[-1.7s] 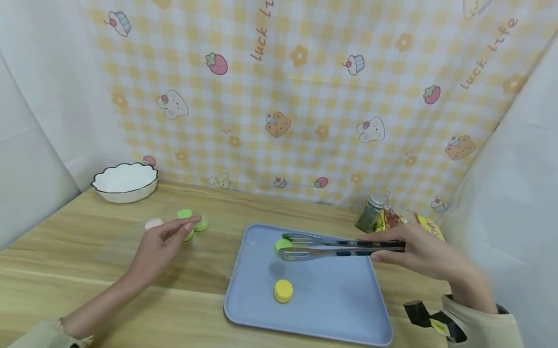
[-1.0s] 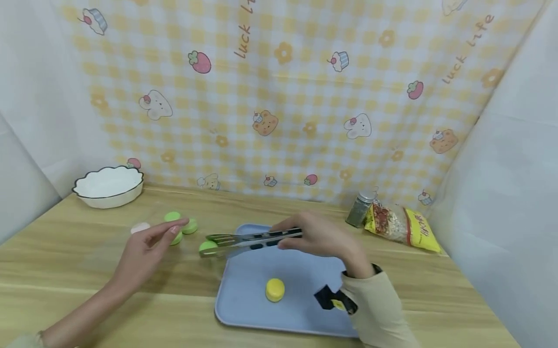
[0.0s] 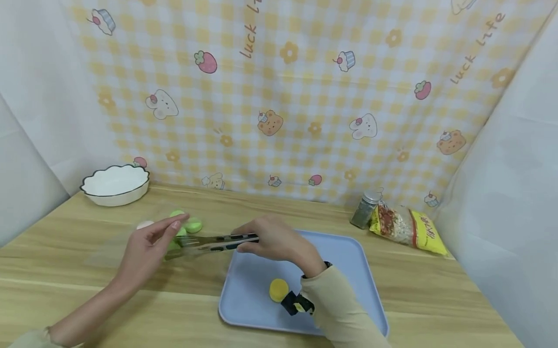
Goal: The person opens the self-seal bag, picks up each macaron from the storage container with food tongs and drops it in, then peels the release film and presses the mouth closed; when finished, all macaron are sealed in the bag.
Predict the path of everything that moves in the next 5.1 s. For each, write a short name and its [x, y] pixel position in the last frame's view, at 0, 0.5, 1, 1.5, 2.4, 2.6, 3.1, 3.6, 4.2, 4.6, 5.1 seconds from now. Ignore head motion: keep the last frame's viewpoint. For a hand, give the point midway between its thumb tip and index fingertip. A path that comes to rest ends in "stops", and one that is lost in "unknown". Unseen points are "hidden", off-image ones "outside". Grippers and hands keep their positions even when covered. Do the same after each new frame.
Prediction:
metal food tongs: [218, 243] [207, 239] [198, 244] [245, 246] [337, 270] [334, 271] [330, 274] [327, 260] [289, 249] [245, 241] [215, 239]
yellow macaron: [279, 290] [279, 290] [279, 290] [279, 290] [279, 290] [279, 290] [280, 289] [274, 266] [239, 253] [202, 247] [177, 243]
right hand: [230, 245] [216, 242] [206, 243] [256, 247] [352, 269] [349, 270] [346, 274] [345, 259] [304, 248] [255, 242] [225, 240]

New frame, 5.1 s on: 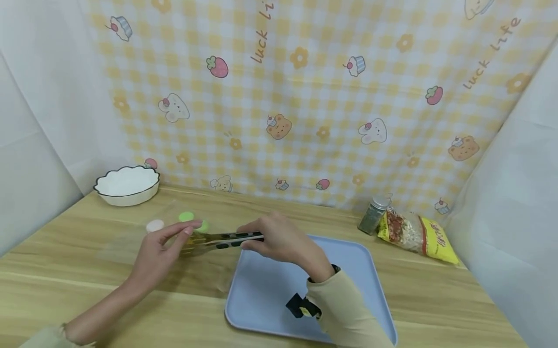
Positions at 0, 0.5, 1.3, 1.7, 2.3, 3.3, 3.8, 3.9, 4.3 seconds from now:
metal food tongs: [223, 241] [216, 244] [276, 248] [377, 252] [434, 262] [422, 289] [414, 289] hidden hidden
yellow macaron: [187, 244] [173, 244] [184, 252] stops
right hand: [233, 242] [226, 245] [290, 247] [396, 260] [459, 276] [431, 306] [424, 315] unknown

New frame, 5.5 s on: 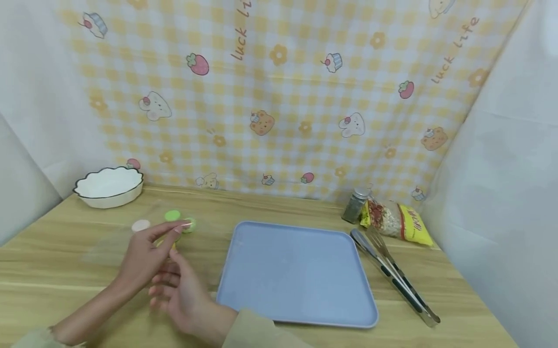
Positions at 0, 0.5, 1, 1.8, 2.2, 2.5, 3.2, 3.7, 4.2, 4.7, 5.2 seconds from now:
clear self-seal plastic bag: [157, 248] [157, 253] [160, 256] [177, 254] [207, 281] [217, 277] [212, 279] stops
yellow macaron: [168, 246] [168, 246] [168, 246] [210, 291] [229, 337] [234, 334] [233, 325] stops
left hand: [180, 227] [195, 234] [220, 229] [100, 182] [155, 214] [201, 201] [229, 218] [225, 230] [223, 239] [213, 245] [225, 230]
right hand: [159, 261] [159, 283] [161, 290] [244, 225] [280, 240] [298, 247] [233, 218] [227, 219] [218, 225] [219, 228] [225, 223]

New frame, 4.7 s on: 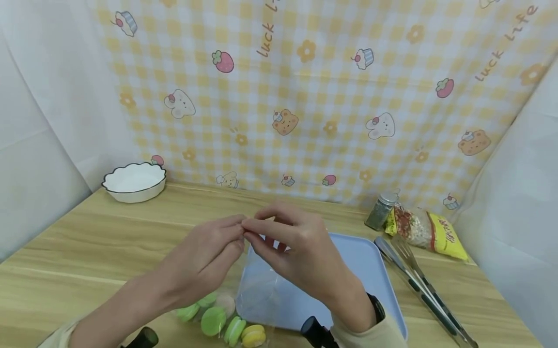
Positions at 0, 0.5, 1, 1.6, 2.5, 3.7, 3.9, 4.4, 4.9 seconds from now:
clear self-seal plastic bag: [234, 290] [234, 290] [235, 290] [236, 290] [237, 291] [238, 287] [239, 286] [239, 283] [240, 277]
thin clear release film strip: hidden hidden hidden hidden hidden [282, 220] [281, 218] [278, 216] [287, 205]
left hand: [235, 251] [247, 236] [246, 245] [248, 249] [250, 254] [246, 240] [245, 236] [234, 237] [220, 211]
right hand: [242, 235] [248, 230] [250, 238] [252, 242] [259, 248] [286, 219] [289, 217] [292, 219] [307, 206]

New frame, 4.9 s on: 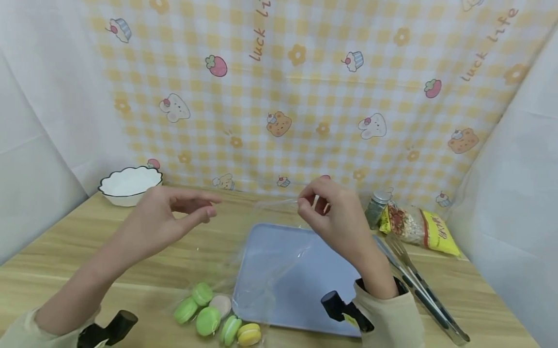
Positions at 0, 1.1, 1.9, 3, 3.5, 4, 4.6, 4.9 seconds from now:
clear self-seal plastic bag: [234, 274] [235, 265] [233, 264] [223, 262] [225, 261] [223, 262] [223, 264] [218, 265]
thin clear release film strip: [279, 203] [321, 188] [370, 189] [447, 296] [399, 252] [402, 227] hidden hidden
left hand: [214, 210] [193, 193] [190, 190] [187, 190] [185, 190] [186, 190] [178, 189] [155, 190]
right hand: [298, 203] [365, 186] [420, 191] [444, 261] [389, 253] [398, 211] [276, 211] [275, 217]

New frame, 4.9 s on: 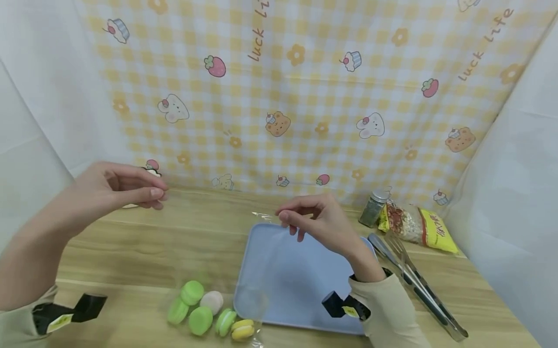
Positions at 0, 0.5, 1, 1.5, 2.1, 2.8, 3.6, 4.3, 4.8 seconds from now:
left hand: [156, 191] [163, 189] [155, 197] [150, 199] [146, 203] [151, 198] [154, 201] [148, 198] [156, 192]
right hand: [276, 217] [279, 205] [282, 210] [287, 213] [286, 219] [288, 218] [284, 220] [292, 206] [296, 191]

